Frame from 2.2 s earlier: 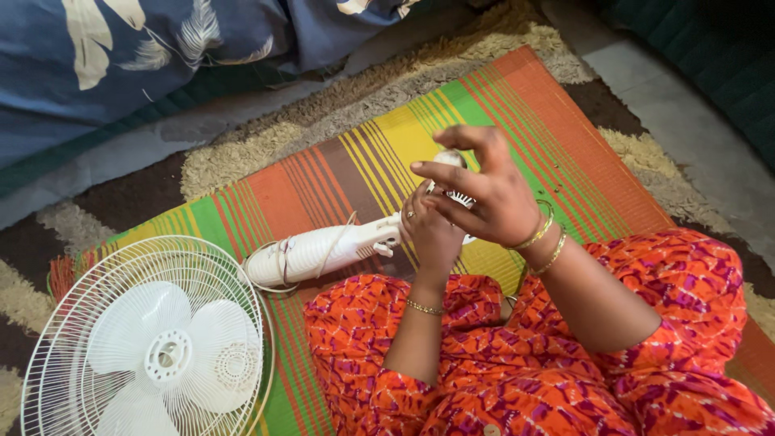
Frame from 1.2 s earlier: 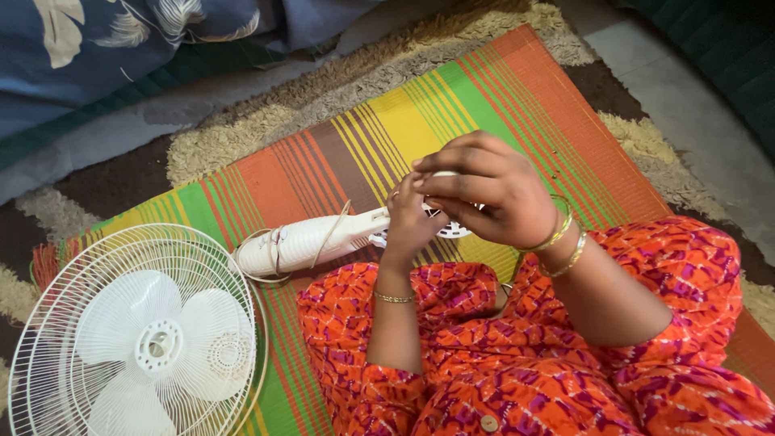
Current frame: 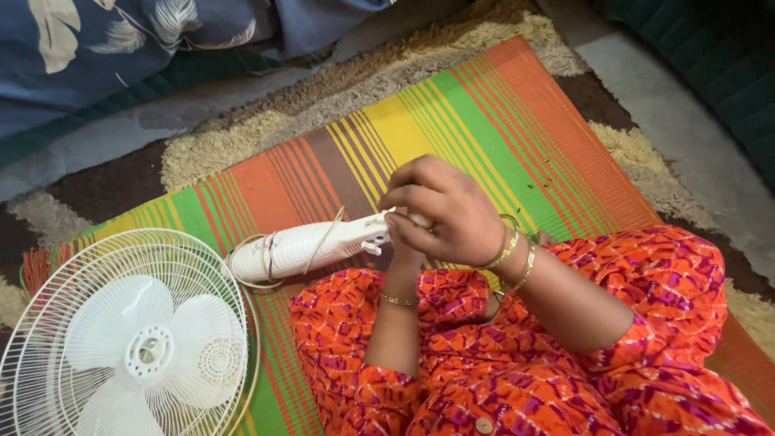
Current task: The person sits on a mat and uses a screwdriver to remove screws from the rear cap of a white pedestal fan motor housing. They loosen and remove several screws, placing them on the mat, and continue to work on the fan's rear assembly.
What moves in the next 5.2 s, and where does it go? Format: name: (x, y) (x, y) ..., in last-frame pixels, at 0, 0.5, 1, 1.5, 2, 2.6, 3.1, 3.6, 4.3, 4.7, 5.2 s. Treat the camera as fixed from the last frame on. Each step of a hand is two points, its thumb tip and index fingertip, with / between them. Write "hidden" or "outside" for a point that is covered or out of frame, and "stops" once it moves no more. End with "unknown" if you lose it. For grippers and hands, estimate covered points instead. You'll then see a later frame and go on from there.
red and white flag-pattern screwdriver: (418, 219) (435, 216) (430, 223) (421, 235) hidden hidden (445, 195) (454, 192) (599, 162) (583, 130) (571, 141)
white fan body with motor housing: (348, 237) (344, 238) (343, 237) (342, 233) (342, 233) (343, 233) (345, 237) (347, 238) (364, 232) (364, 235) (369, 235)
left hand: (442, 202)/(437, 183) (436, 203)/(434, 191) (436, 204)/(432, 192) (431, 199)/(427, 186) (437, 200)/(436, 188) (432, 199)/(434, 185) (439, 203)/(432, 184) (425, 197)/(429, 181) (437, 188)/(441, 178) stops
right hand: (396, 222)/(390, 206) (446, 227)/(415, 205) (425, 244)/(410, 202) (426, 260)/(407, 227) (438, 242)/(409, 214) (451, 221)/(424, 199) (426, 220)/(438, 167) (446, 218)/(450, 174) (654, 192)/(714, 143) (652, 125)/(662, 116) (637, 132)/(651, 114)

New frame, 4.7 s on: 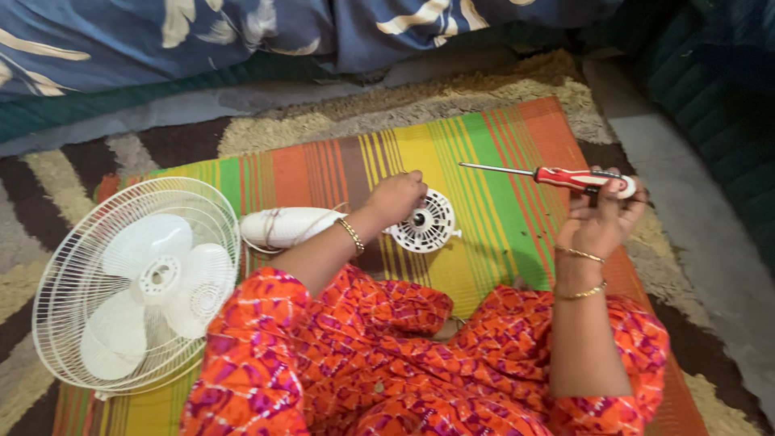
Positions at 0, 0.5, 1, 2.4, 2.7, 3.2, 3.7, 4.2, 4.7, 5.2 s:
red and white flag-pattern screwdriver: (555, 177) (536, 182) (483, 181) (397, 181) (381, 175) (388, 180) (395, 185) (385, 190) (389, 188) (394, 187)
left hand: (420, 203)/(416, 201) (418, 203)/(414, 201) (404, 208)/(414, 192) (408, 217)/(419, 198) stops
right hand: (614, 183)/(632, 180) (592, 184)/(613, 173) (512, 192)/(552, 169) (403, 196)/(405, 164) (393, 192)/(379, 162) (389, 202)/(384, 202) (373, 194)/(397, 170) (359, 203)/(381, 179) (390, 206)/(377, 200) (401, 192)/(400, 193)

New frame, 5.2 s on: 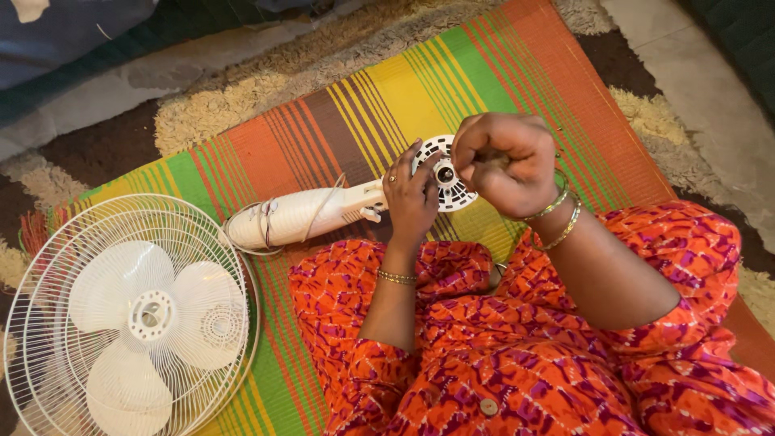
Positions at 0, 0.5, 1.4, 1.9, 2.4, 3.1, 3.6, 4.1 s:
red and white flag-pattern screwdriver: (464, 159) (467, 155) (478, 143) (473, 123) (485, 191) (403, 156) (385, 181) (462, 167)
left hand: (430, 177)/(439, 152) (430, 177)/(439, 152) (431, 178)/(441, 153) (430, 181)/(440, 152) (431, 179)/(438, 155) (445, 163)/(427, 152) (448, 165)/(438, 145) (443, 172)/(439, 148)
right hand: (472, 162)/(471, 164) (497, 163)/(488, 164) (516, 116)/(508, 122) (437, 121)/(471, 96) (463, 210)/(460, 203) (422, 196)/(433, 144) (389, 201)/(381, 151) (464, 177)/(447, 173)

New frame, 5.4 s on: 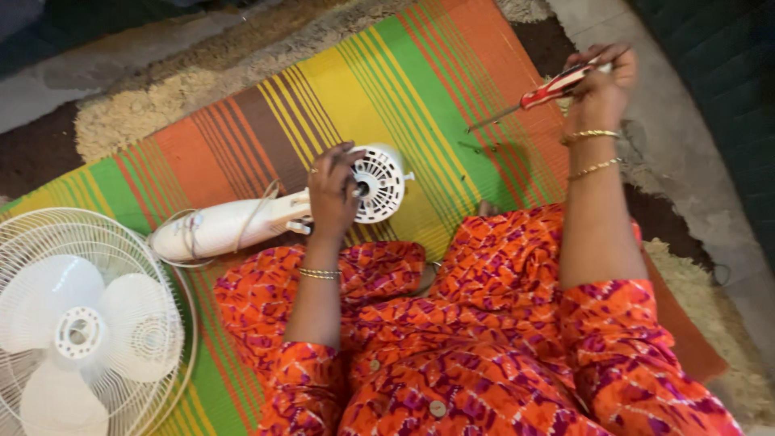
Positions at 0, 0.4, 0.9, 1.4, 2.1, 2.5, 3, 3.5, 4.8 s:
red and white flag-pattern screwdriver: (541, 94) (526, 110) (534, 111) (535, 99) (541, 97) (540, 93) (539, 98) (539, 99) (572, 102)
white fan body with motor housing: (279, 216) (280, 214) (286, 216) (284, 216) (282, 218) (281, 224) (267, 203) (268, 210) (290, 203)
small metal screw: (467, 130) (454, 140) (465, 137) (481, 139) (484, 138) (477, 136) (477, 140) (476, 142) (484, 151)
left hand: (348, 176)/(362, 153) (335, 166)/(353, 144) (336, 168)/(353, 147) (337, 166)/(352, 148) (334, 159)/(343, 146) (324, 166)/(330, 150) (306, 125)/(309, 112) (308, 137)/(310, 123) (481, 163)/(456, 143)
right hand: (582, 80)/(607, 55) (575, 91)/(590, 74) (583, 87)/(599, 72) (562, 76)/(577, 60) (573, 75)/(589, 56) (579, 72)/(596, 50) (577, 74)/(594, 52) (579, 72)/(594, 53) (630, 74)/(650, 49)

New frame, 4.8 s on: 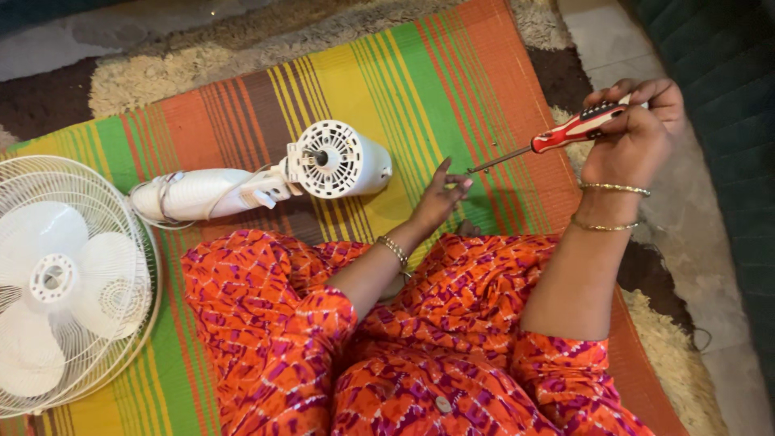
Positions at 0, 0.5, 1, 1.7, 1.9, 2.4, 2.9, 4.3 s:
red and white flag-pattern screwdriver: (557, 138) (589, 127) (596, 124) (583, 130) (582, 129) (583, 129) (584, 129) (565, 127)
left hand: (468, 184)/(450, 159) (476, 160)/(478, 159) (482, 186)/(460, 153) (494, 174)/(493, 166) (492, 170)/(489, 155) (482, 168)/(480, 164) (490, 153)/(493, 148) (413, 210)/(410, 179)
right hand: (617, 120)/(640, 98) (636, 117)/(660, 99) (639, 114)/(665, 100) (628, 118)/(650, 102) (628, 119)/(650, 104) (628, 119)/(650, 104) (627, 122)/(650, 105) (623, 122)/(649, 114)

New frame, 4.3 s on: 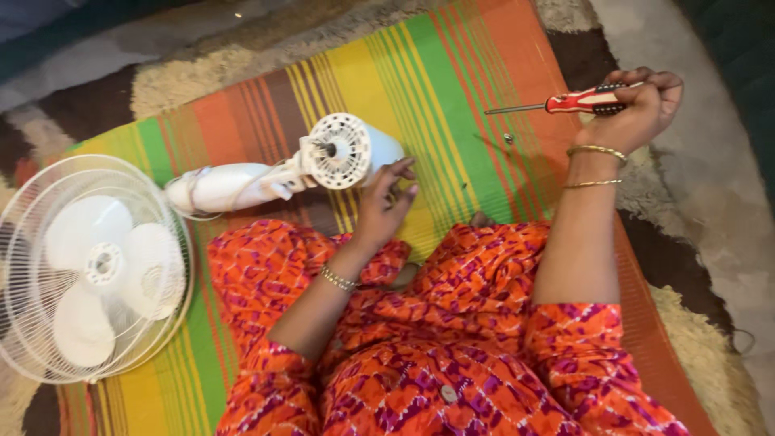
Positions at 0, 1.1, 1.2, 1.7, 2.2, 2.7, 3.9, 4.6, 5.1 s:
red and white flag-pattern screwdriver: (567, 104) (521, 149) (488, 167) (536, 96) (557, 80) (535, 110) (427, 123) (438, 129) (427, 135)
white fan body with motor housing: (280, 180) (280, 180) (280, 180) (280, 180) (308, 141) (303, 150) (345, 125) (347, 116) (340, 116)
left hand: (414, 190)/(410, 160) (298, 226)/(280, 213) (294, 227)/(275, 215) (260, 171)/(226, 152) (340, 122)/(348, 109) (308, 140)/(333, 123) (376, 129)/(376, 120) (378, 127)/(384, 120) (369, 130)/(378, 120)
right hand: (626, 95)/(652, 85) (586, 59)/(588, 69) (551, 82)/(558, 91) (720, 50)/(702, 65) (708, 38)/(675, 52) (642, 83)/(624, 92) (510, 85)/(510, 79) (510, 97)/(508, 86) (497, 114)/(498, 104)

